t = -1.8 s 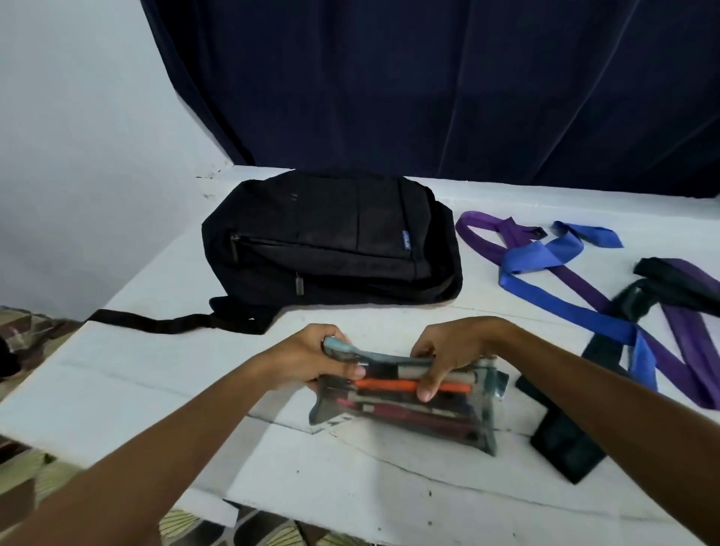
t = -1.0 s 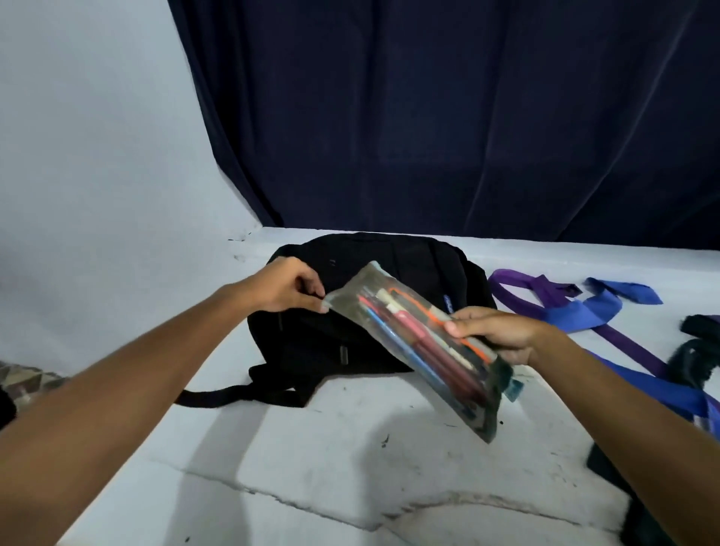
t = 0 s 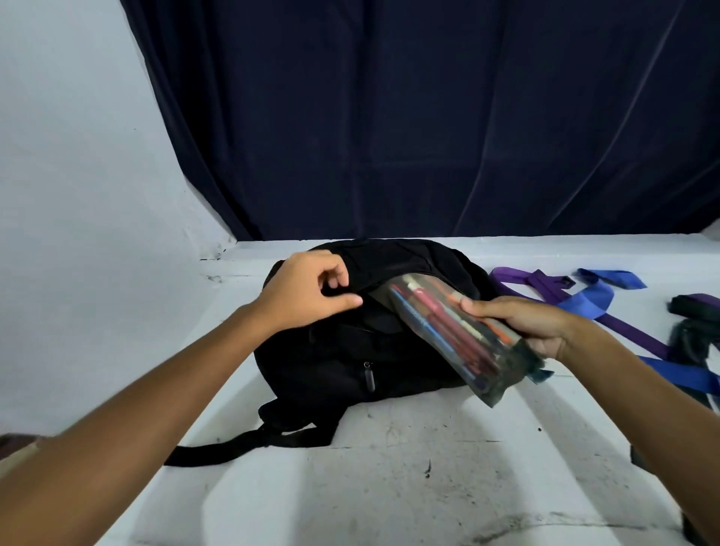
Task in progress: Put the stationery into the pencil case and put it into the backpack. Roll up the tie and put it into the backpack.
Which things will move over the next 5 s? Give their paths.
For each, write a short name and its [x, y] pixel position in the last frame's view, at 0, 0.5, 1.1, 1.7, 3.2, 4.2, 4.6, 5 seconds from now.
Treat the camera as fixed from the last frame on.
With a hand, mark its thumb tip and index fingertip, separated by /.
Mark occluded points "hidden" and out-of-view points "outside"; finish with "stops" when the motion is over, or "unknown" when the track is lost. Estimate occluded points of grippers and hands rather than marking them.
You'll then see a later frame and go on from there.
clear pencil case with pens: [452, 332] [432, 332] [365, 306] [358, 294] [328, 275] [324, 281] hidden hidden
black backpack: [366, 321] [359, 323] [375, 334] [383, 321] [371, 309] [372, 305] [326, 306] [326, 306]
left hand: [361, 300]/[342, 288] [352, 267]/[339, 279] [343, 241]/[342, 259] [356, 229]/[343, 248] [319, 207]/[309, 225] [336, 227]/[326, 245] [506, 265]/[490, 268] [685, 367]/[683, 358]
right hand: [467, 315]/[451, 337] [433, 306]/[433, 337] [379, 331]/[387, 289] [369, 335]/[366, 291] [329, 271]/[327, 257] [374, 319]/[358, 311] [606, 313]/[581, 303] outside

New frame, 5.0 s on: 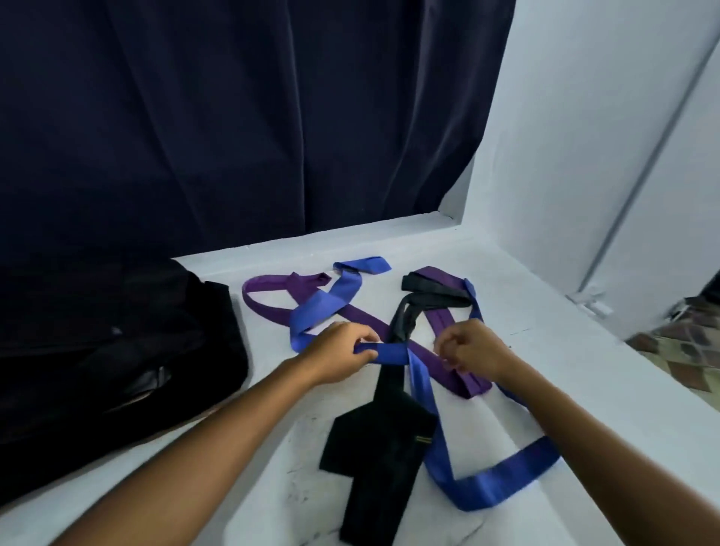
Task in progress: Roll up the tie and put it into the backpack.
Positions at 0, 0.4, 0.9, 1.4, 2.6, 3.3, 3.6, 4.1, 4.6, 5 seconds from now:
blue tie: [394, 353] [399, 368] [400, 322] [420, 270] [384, 282] [396, 283] [358, 271] [338, 274] [413, 272] [418, 291]
left hand: [374, 351]/[378, 342] [403, 353]/[405, 344] [378, 290]/[378, 290] [427, 239]/[443, 270] [367, 248]/[358, 271] [406, 230]/[398, 270] [347, 209]/[335, 248] [303, 221]/[286, 251] [428, 279]/[435, 274] [439, 294]/[445, 309]
right hand: [453, 351]/[441, 360] [406, 368]/[411, 364] [418, 325]/[421, 331] [428, 247]/[419, 264] [462, 288]/[467, 306] [442, 302]/[450, 307] [440, 315]/[450, 323] [454, 293]/[447, 304] [441, 224]/[421, 214] [435, 216]/[430, 188]

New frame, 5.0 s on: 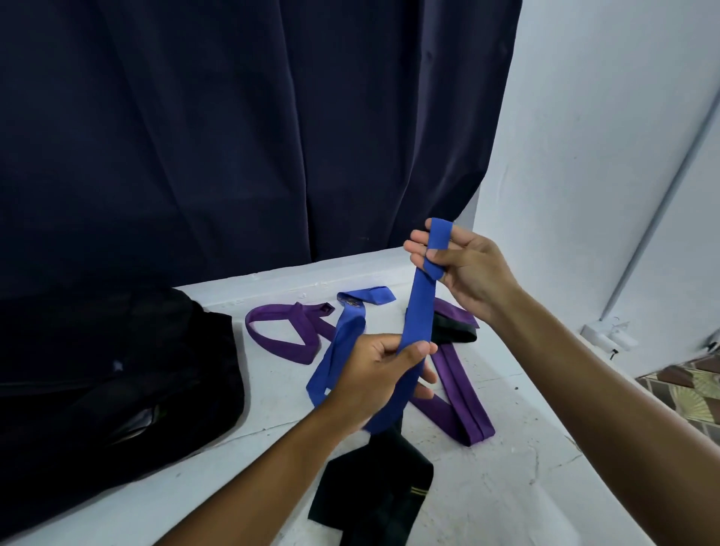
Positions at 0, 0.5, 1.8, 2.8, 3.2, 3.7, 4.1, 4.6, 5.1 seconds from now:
blue tie: [416, 326] [400, 336] [359, 286] [398, 258] [396, 280] [371, 298] [375, 269] [389, 280] [392, 300]
left hand: [427, 341]/[433, 357] [398, 310]/[414, 329] [363, 275]/[364, 288] [389, 278]/[387, 289] [388, 268]/[393, 262] [364, 293]/[349, 293] [362, 255]/[367, 275] [390, 284]/[394, 304] [376, 287]/[394, 305]
right hand: [427, 257]/[423, 228] [439, 286]/[425, 264] [451, 233]/[434, 238] [422, 172]/[404, 168] [420, 212]/[404, 198] [403, 308]/[412, 327] [417, 215]/[395, 220] [410, 210]/[385, 212] [416, 211]/[388, 252]

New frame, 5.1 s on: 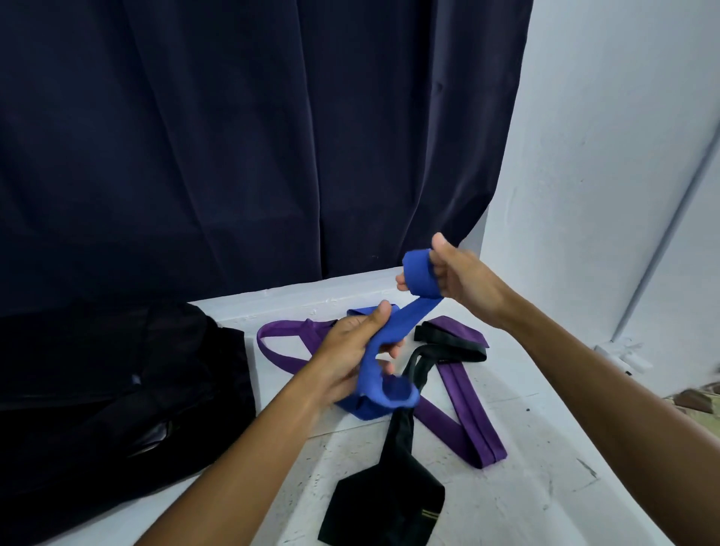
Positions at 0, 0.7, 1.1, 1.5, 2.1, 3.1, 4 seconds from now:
blue tie: [405, 319] [421, 277] [410, 274] [437, 294] [437, 274] [442, 333] [471, 270]
left hand: [390, 306]/[407, 323] [319, 289]/[318, 307] [427, 287]/[422, 281] [372, 250]/[393, 291] [397, 278]/[441, 293] [378, 281]/[381, 351] [424, 246]/[430, 237]
right hand: [429, 233]/[401, 272] [493, 236]/[469, 277] [467, 210]/[435, 253] [479, 269]/[463, 318] [482, 199]/[424, 236] [460, 320]/[456, 363] [526, 158]/[473, 217]

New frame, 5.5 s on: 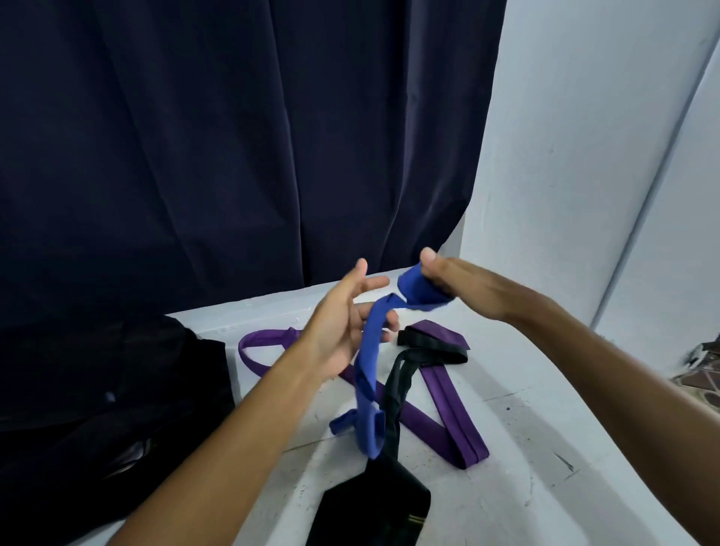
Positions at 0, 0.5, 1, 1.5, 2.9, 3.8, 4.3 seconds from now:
blue tie: [411, 295] [426, 324] [425, 272] [437, 247] [464, 242] [423, 241] [438, 303]
left hand: [371, 264]/[395, 287] [343, 286]/[341, 305] [389, 267]/[413, 274] [359, 224]/[380, 235] [341, 238]/[384, 270] [406, 268]/[426, 310] [369, 285]/[392, 311]
right hand: [416, 248]/[442, 296] [437, 340]/[435, 350] [449, 218]/[438, 244] [460, 191]/[444, 212] [493, 230]/[482, 255] [453, 183]/[418, 193] [416, 263]/[462, 298]

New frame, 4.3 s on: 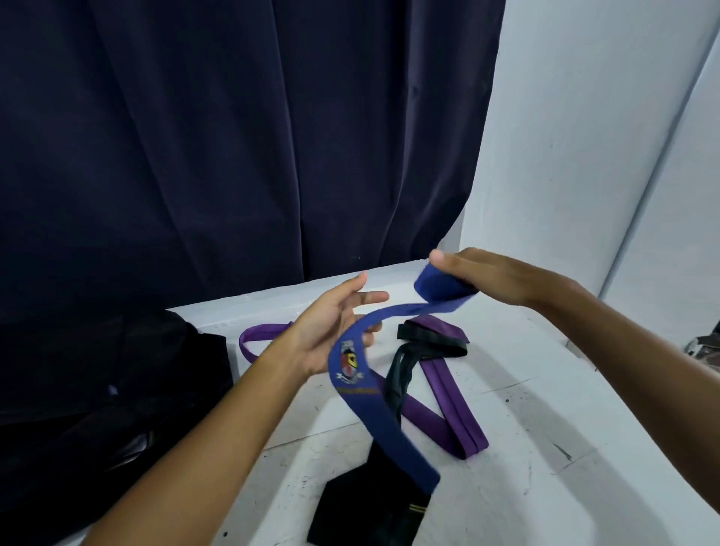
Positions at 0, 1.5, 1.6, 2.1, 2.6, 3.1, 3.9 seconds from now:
blue tie: [439, 295] [483, 264] [480, 264] [460, 264] [467, 230] [434, 327] [426, 315]
left hand: [370, 277]/[393, 303] [406, 334]/[404, 337] [401, 329]/[408, 334] [426, 340]/[411, 342] [403, 325]/[433, 361] [337, 244]/[385, 275] [377, 288]/[423, 297]
right hand: [418, 255]/[463, 289] [496, 219]/[484, 219] [494, 217]/[484, 217] [457, 204]/[459, 259] [533, 154]/[470, 178] [430, 297]/[464, 321] [429, 257]/[409, 279]

